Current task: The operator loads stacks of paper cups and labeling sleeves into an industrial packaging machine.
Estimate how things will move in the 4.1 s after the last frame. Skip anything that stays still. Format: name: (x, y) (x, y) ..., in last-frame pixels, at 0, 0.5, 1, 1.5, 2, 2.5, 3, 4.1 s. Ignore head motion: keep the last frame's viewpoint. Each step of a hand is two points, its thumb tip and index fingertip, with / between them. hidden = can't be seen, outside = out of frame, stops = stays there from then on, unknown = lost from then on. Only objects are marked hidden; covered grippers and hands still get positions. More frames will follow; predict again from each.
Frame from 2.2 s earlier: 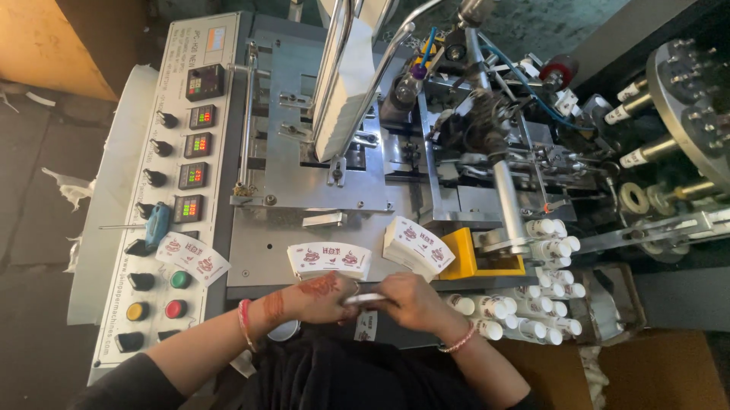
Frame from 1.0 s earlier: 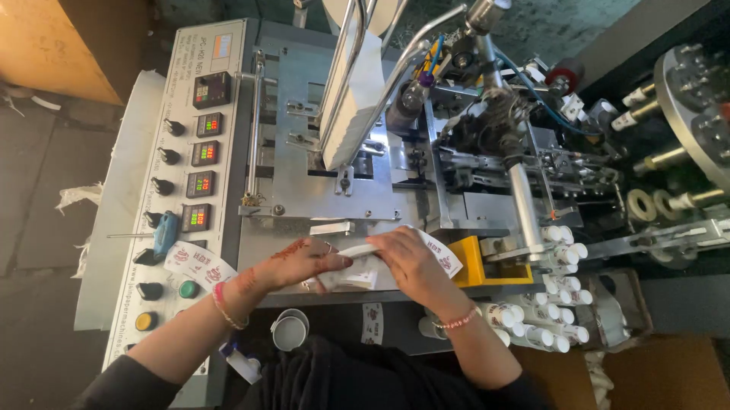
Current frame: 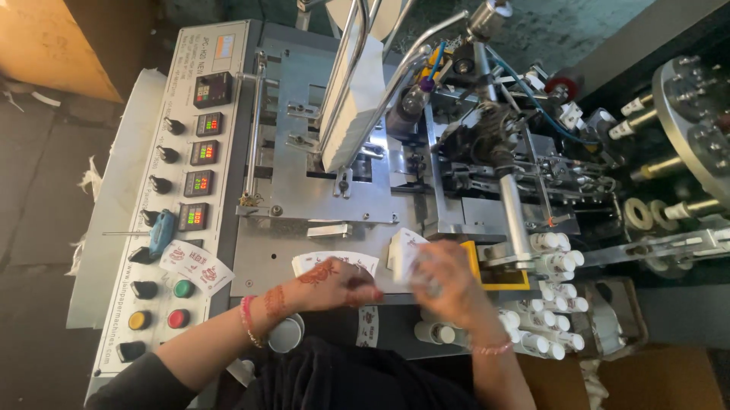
stack of printed paper cup sleeves: (336, 264) (336, 264) (336, 264) (336, 264) (336, 264) (389, 256) (392, 248) (342, 251)
thin bunch of paper cup sleeves: (415, 264) (360, 310) (361, 298) (361, 284) (360, 276) hidden hidden hidden
left hand: (374, 289)/(372, 288) (352, 322)/(344, 325) (368, 317)/(346, 300) (355, 299)/(356, 286) (349, 292)/(347, 258) (350, 285)/(354, 242) (351, 282)/(362, 246) (382, 227)/(386, 170)
right hand: (413, 284)/(419, 267) (376, 318)/(374, 306) (357, 310)/(369, 285) (359, 279)/(374, 272) (366, 295)/(372, 258) (366, 291)/(377, 252) (373, 285)/(386, 234) (363, 264)/(360, 237)

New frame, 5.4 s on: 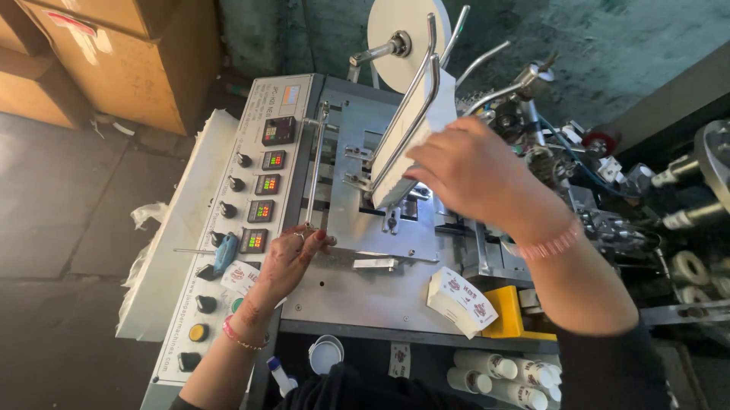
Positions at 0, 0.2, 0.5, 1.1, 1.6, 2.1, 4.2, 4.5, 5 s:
stack of printed paper cup sleeves: hidden hidden (429, 279) (383, 309) (381, 337) (372, 332) (377, 283) stops
thin bunch of paper cup sleeves: hidden hidden hidden hidden hidden hidden hidden (421, 294) (390, 274)
left hand: (323, 234)/(330, 244) (322, 236)/(325, 247) (343, 257)/(337, 263) (391, 323)/(386, 329) (383, 361)/(362, 350) (368, 348)/(364, 330) (415, 315)/(404, 301) (423, 315)/(418, 284) (383, 282)/(380, 298)
right hand: (409, 178)/(413, 161) (438, 228)/(441, 216) (431, 293)/(433, 276) (388, 341)/(394, 324) (396, 352)/(389, 343) (375, 314)/(386, 319) (419, 295)/(413, 284) (421, 271)/(422, 271) (401, 289)/(395, 264)

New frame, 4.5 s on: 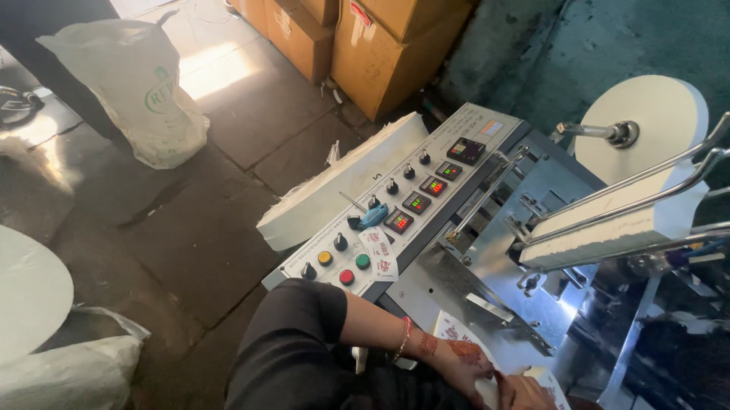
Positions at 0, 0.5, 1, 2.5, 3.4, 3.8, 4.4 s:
thin bunch of paper cup sleeves: (487, 393) (511, 351) hidden hidden hidden hidden hidden
thin bunch of paper cup sleeves: hidden hidden outside (498, 399) (483, 353) hidden hidden
thin bunch of paper cup sleeves: hidden hidden hidden hidden hidden outside (476, 391)
left hand: outside/(497, 384) (497, 350)/(472, 357) (447, 348)/(462, 333) (476, 401)/(501, 399) (471, 358)/(481, 331) (462, 348)/(465, 321) (462, 404)/(450, 398)
right hand: (503, 377)/(502, 378) (518, 374)/(532, 350) outside outside (494, 368)/(501, 363) outside outside

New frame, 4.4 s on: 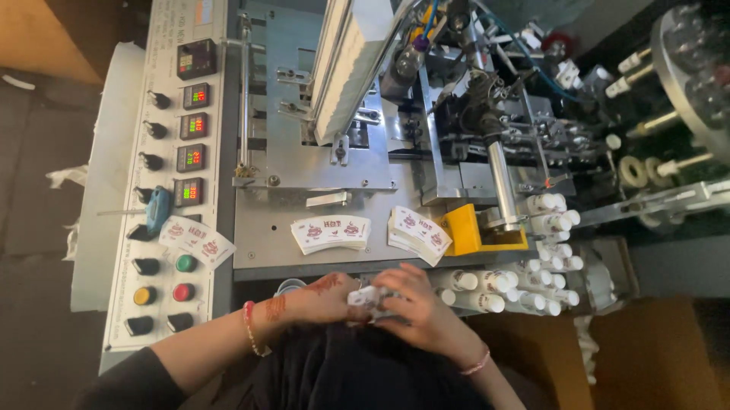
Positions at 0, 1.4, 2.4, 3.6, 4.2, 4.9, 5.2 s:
thin bunch of paper cup sleeves: hidden hidden (397, 245) (369, 265) (364, 268) (360, 229) (362, 213)
left hand: (368, 319)/(363, 320) (371, 306)/(367, 289) (317, 267)/(309, 238) (344, 266)/(350, 262) (357, 277)/(372, 249) (351, 239)/(357, 216) (354, 229)/(361, 193)
right hand: (383, 323)/(386, 308) (373, 290)/(384, 289) (398, 262)/(405, 247) (378, 281)/(386, 267) (375, 283)/(379, 260) (367, 241)/(390, 228) (368, 219)/(375, 204)

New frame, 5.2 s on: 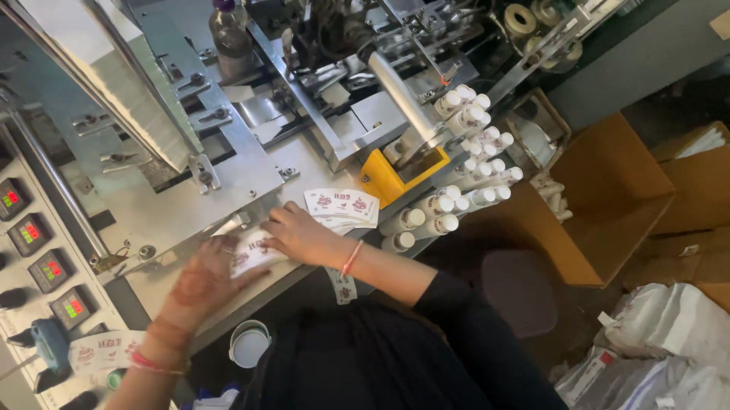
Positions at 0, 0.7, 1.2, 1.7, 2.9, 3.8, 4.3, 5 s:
stack of printed paper cup sleeves: (257, 254) (257, 254) (257, 254) (257, 254) (257, 254) (257, 254) (257, 254) (282, 278)
pile of printed paper cup sleeves: (341, 208) (317, 221) (324, 227) (291, 254) (228, 235) (262, 279) (214, 252) hidden
left hand: (260, 268)/(238, 233) (258, 275)/(223, 260) (266, 267)/(254, 255) (287, 260)/(284, 248) (251, 240)/(246, 227) (298, 279)/(283, 268) (248, 247)/(256, 263) (297, 300)/(276, 258)
right hand: (265, 248)/(259, 231) (342, 233)/(345, 221) (342, 238)/(340, 225) (312, 266)/(314, 247) (261, 237)/(260, 225) (266, 259)/(281, 247) (260, 235)/(245, 223) (303, 284)/(284, 247)

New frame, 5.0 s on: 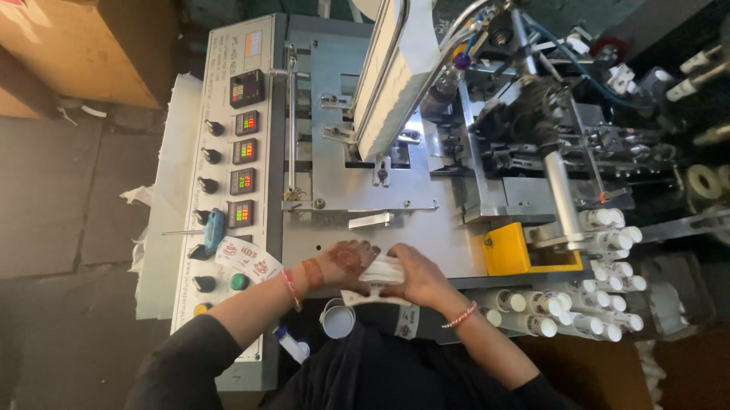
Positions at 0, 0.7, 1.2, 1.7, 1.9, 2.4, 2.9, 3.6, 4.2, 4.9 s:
stack of printed paper cup sleeves: (379, 279) (390, 265) (391, 275) (380, 264) (375, 260) (497, 43) outside outside hidden hidden
left hand: (366, 302)/(378, 257) (384, 287)/(396, 265) (358, 271)/(374, 245) (401, 236)/(386, 182) (395, 233)/(378, 183) (321, 238)/(317, 228) (339, 247)/(334, 239) (374, 277)/(377, 272) (437, 336)/(442, 332) outside
right hand: (381, 294)/(391, 255) (375, 294)/(402, 235) (399, 296)/(405, 256) (383, 265)/(379, 263) (378, 264)/(372, 253) (526, 117)/(591, 70) (546, 18)/(526, 12) (452, 340)/(457, 321) outside outside

